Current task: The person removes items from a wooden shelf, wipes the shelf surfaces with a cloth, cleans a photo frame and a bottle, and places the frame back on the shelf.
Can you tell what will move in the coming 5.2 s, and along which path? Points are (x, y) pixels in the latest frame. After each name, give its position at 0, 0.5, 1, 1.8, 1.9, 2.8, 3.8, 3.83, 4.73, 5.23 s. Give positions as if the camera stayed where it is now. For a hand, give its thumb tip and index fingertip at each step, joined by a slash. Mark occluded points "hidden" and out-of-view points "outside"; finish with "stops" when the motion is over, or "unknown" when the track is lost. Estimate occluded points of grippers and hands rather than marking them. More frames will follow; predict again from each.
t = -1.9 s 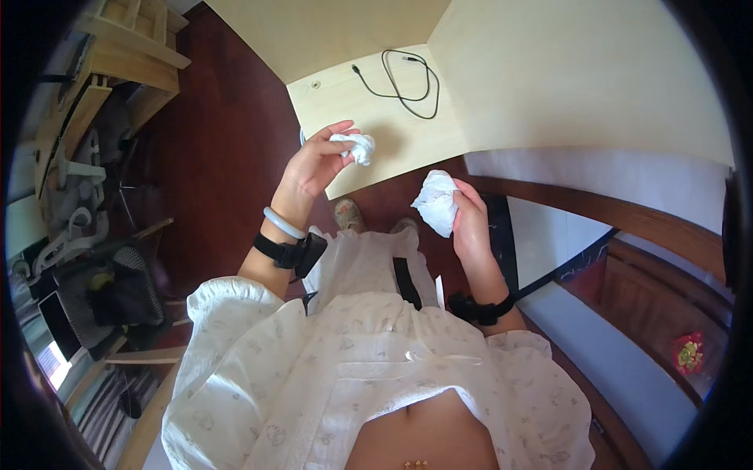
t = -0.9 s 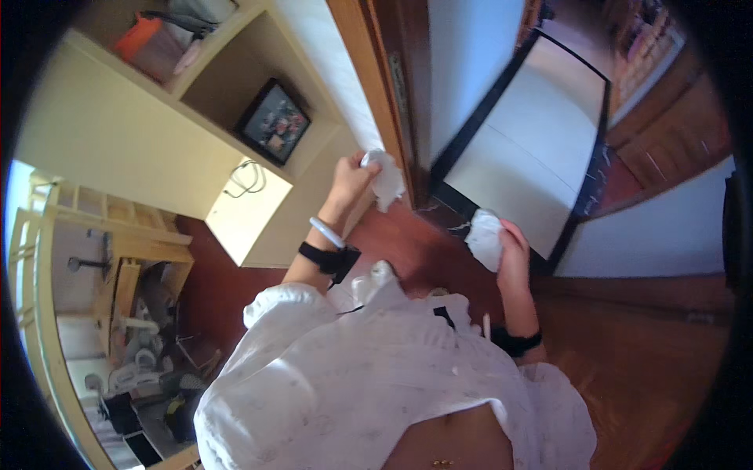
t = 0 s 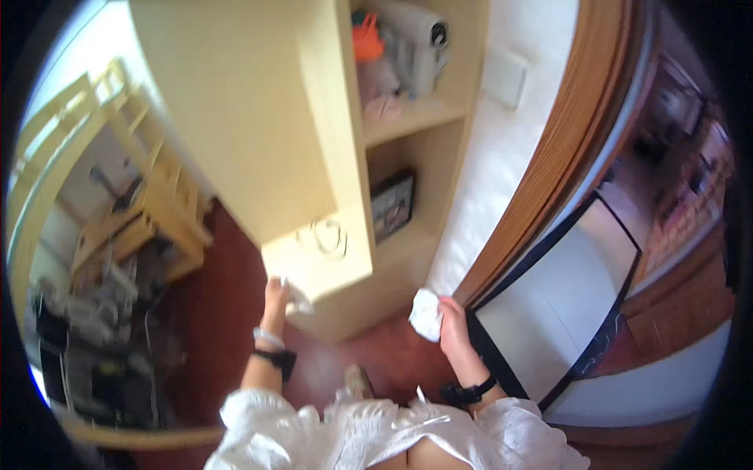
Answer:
small crumpled white wipe: (295, 298) (295, 241) stops
white cleaning cloth: (426, 315) (439, 188) (360, 100) (413, 223) (377, 273) (330, 202) (458, 111) (458, 119) (427, 97) (427, 99)
shaker cup with orange lid: (372, 53) (372, 53) (339, 58) (361, 217) (333, 249) (266, 230) (264, 212) stops
pink scissors: (384, 107) (384, 107) (384, 107) (384, 107) (384, 107) hidden (399, 93) (399, 99) (318, 256) (314, 260)
pair of small dark trinkets: hidden (405, 93) (405, 93) (405, 93) (405, 93) (405, 93) (405, 93) (405, 93) (405, 93) (390, 49)
left hand: (288, 278)/(285, 271) (314, 184)/(312, 175) (367, 150)/(362, 142) (373, 269)/(318, 207) (358, 281)/(302, 231) (279, 237)/(254, 222) (379, 101)/(387, 107) (385, 107)/(392, 112) (322, 258)/(325, 262) (331, 257)/(323, 257)
right hand: (440, 302)/(435, 297) (451, 158)/(451, 167) (337, 74)/(352, 28) (386, 245)/(370, 176) (359, 275)/(333, 223) (329, 205)/(325, 194) (418, 118)/(413, 115) (419, 127)/(414, 122) (405, 61)/(410, 58) (407, 64)/(412, 62)

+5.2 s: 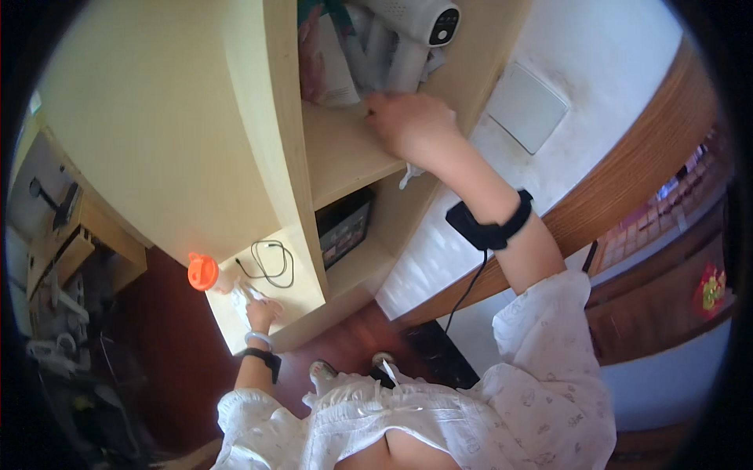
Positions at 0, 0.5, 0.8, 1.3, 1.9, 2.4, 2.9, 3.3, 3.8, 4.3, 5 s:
white cleaning cloth: (409, 174) (291, 339) (297, 314) (334, 357) (383, 109) (391, 103) (479, 173) (563, 341) (577, 417) (608, 374) (639, 274)
white spray gun: (409, 35) (409, 35) (409, 35) (409, 35) (391, 3) (405, 17) (508, 45) (617, 209) (591, 360) (616, 327) (639, 241)
left hand: (279, 293)/(270, 290) (238, 346)/(237, 345) (242, 383)/(244, 382) (252, 296)/(250, 282) (409, 223)/(408, 212) (386, 257)/(387, 249) (385, 230)/(376, 202) (450, 309)/(399, 167) (545, 389)/(565, 330) (595, 341)/(599, 312) (626, 246)/(626, 234)
right hand: (389, 116)/(397, 108) (272, 312)/(278, 307) (275, 290)/(280, 287) (298, 328)/(289, 309) (392, 33)/(435, 23) (404, 39)/(418, 46) (528, 90)/(523, 80) (624, 272)/(625, 240) (599, 389)/(607, 373) (619, 349)/(620, 340) (640, 260)/(639, 258)

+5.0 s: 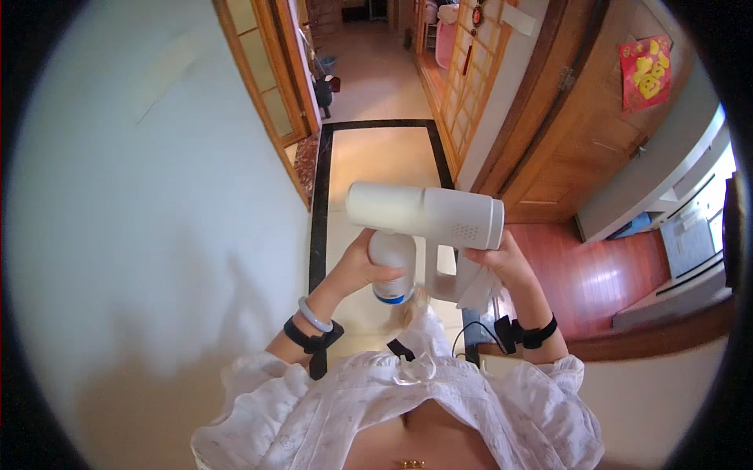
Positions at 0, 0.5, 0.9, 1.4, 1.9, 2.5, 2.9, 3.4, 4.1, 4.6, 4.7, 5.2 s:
white cleaning cloth: (478, 286) (411, 112) (423, 66) (398, 48) (376, 50) (357, 36) (370, 49) (391, 105) (440, 408) outside hidden hidden
white spray gun: (421, 229) (364, 94) (353, 62) (338, 69) (315, 93) (319, 80) (319, 80) hidden hidden hidden hidden hidden
left hand: (400, 268)/(391, 220) (365, 114)/(354, 104) (355, 70)/(351, 75) (340, 72)/(340, 78) (319, 99)/(316, 107) (349, 49)/(350, 55) (372, 55)/(370, 58) (400, 101)/(403, 106) (458, 423)/(452, 441) unknown
right hand: (463, 250)/(458, 235) (392, 89)/(392, 95) (417, 53)/(416, 58) (392, 43)/(393, 46) (371, 50)/(372, 53) (352, 36)/(347, 39) (369, 45)/(365, 52) (368, 112)/(371, 119) (423, 410)/(439, 432) outside unknown

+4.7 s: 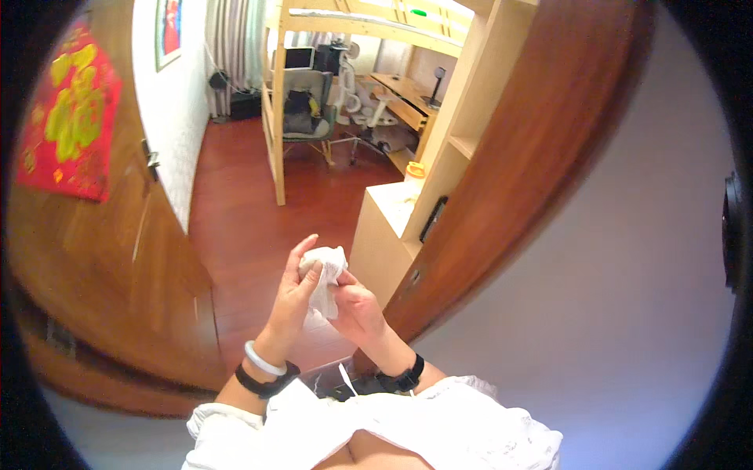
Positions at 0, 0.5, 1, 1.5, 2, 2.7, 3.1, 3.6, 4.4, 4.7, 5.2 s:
white cleaning cloth: (325, 277) (408, 203) (426, 219) (426, 226) (415, 218) (407, 214) (444, 204) (450, 199) (432, 207) (442, 208) (493, 198)
bunch of flat sachets: hidden (520, 128) (535, 139) (544, 145) (438, 122) (401, 195) (423, 211) (419, 196) stops
white bottle with blue label: hidden (507, 118) (507, 118) (507, 118) (507, 118) (507, 118) (507, 118) (507, 118) (510, 135) (421, 123) (398, 159)
left hand: (320, 263)/(317, 238) (440, 158)/(447, 151) (540, 150)/(529, 138) (547, 167)/(546, 148) (411, 138)/(424, 131) (389, 192)/(396, 193) (410, 206)/(414, 201) (482, 124)/(499, 109) (522, 133)/(525, 109) (420, 118)/(454, 109) (402, 166)/(415, 155)
right hand: (336, 285)/(320, 258) (438, 217)/(430, 201) (440, 226)/(442, 215) (443, 234)/(441, 225) (440, 217)/(443, 212) (424, 215)/(426, 216) (451, 211)/(462, 209) (461, 201)/(472, 198) (444, 210)/(451, 206) (456, 209)/(459, 201) (504, 187)/(512, 189)

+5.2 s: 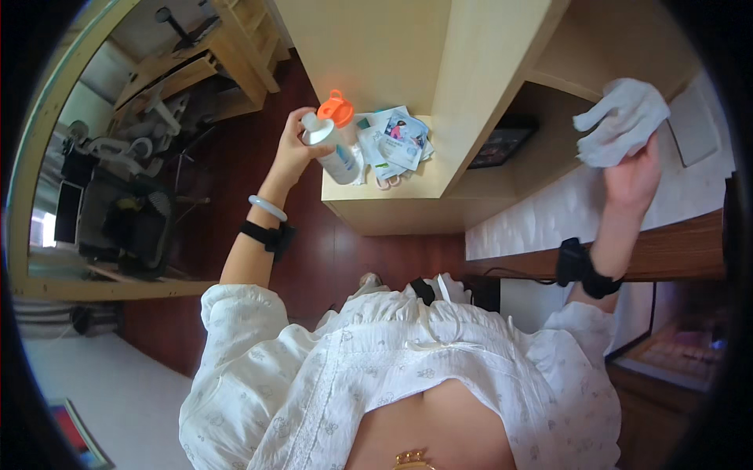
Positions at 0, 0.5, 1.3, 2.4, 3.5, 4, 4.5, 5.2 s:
white cleaning cloth: (620, 120) (576, 21) outside (535, 20) (572, 68) outside outside outside
white bottle with blue label: (332, 150) (336, 165) stops
left hand: (334, 146)/(320, 109) (339, 169)/(329, 148) (284, 156)/(276, 158) (277, 138)/(285, 135) (372, 178)/(376, 178) (355, 190)/(356, 191) (365, 202)/(364, 200) (370, 184)/(366, 180)
right hand: (653, 120)/(638, 97) outside (462, 11)/(461, 16) (509, 30)/(501, 15) (552, 74)/(552, 69) outside outside outside

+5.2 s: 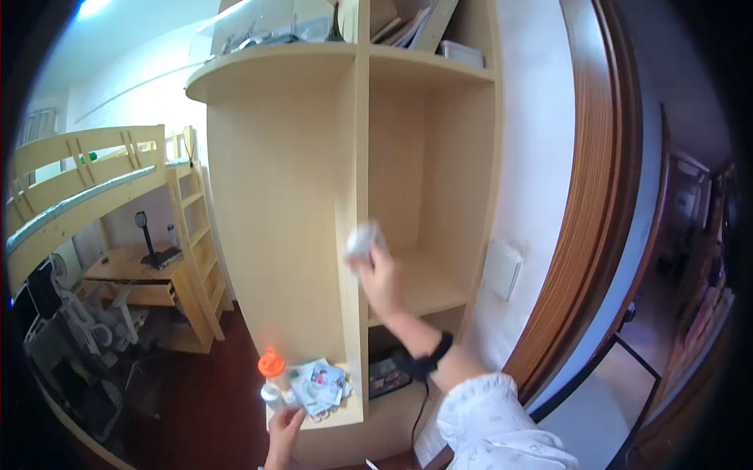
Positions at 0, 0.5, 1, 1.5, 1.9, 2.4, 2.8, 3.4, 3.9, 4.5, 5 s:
white cleaning cloth: (362, 240) (366, 92) (374, 52) (366, 41) (381, 7) (376, 292) (366, 319) (378, 283) (379, 301) (372, 247) (358, 122)
left hand: (302, 407)/(299, 405) (297, 406)/(296, 403) (281, 398)/(281, 399) (284, 367)/(281, 367) (286, 362)/(285, 363) (312, 392)/(313, 390) (315, 398)/(314, 397) (355, 297)/(347, 292) (359, 309)/(353, 311) (348, 290)/(345, 292) (309, 310)/(310, 317)
right hand: (350, 251)/(360, 234) (352, 108)/(358, 91) (347, 76)/(361, 47) (348, 61)/(359, 32) (359, 26)/(370, 8) (351, 311)/(359, 282) (349, 324)/(352, 306) (368, 291)/(365, 284) (370, 297)/(369, 294) (369, 247)/(367, 233) (337, 148)/(350, 117)

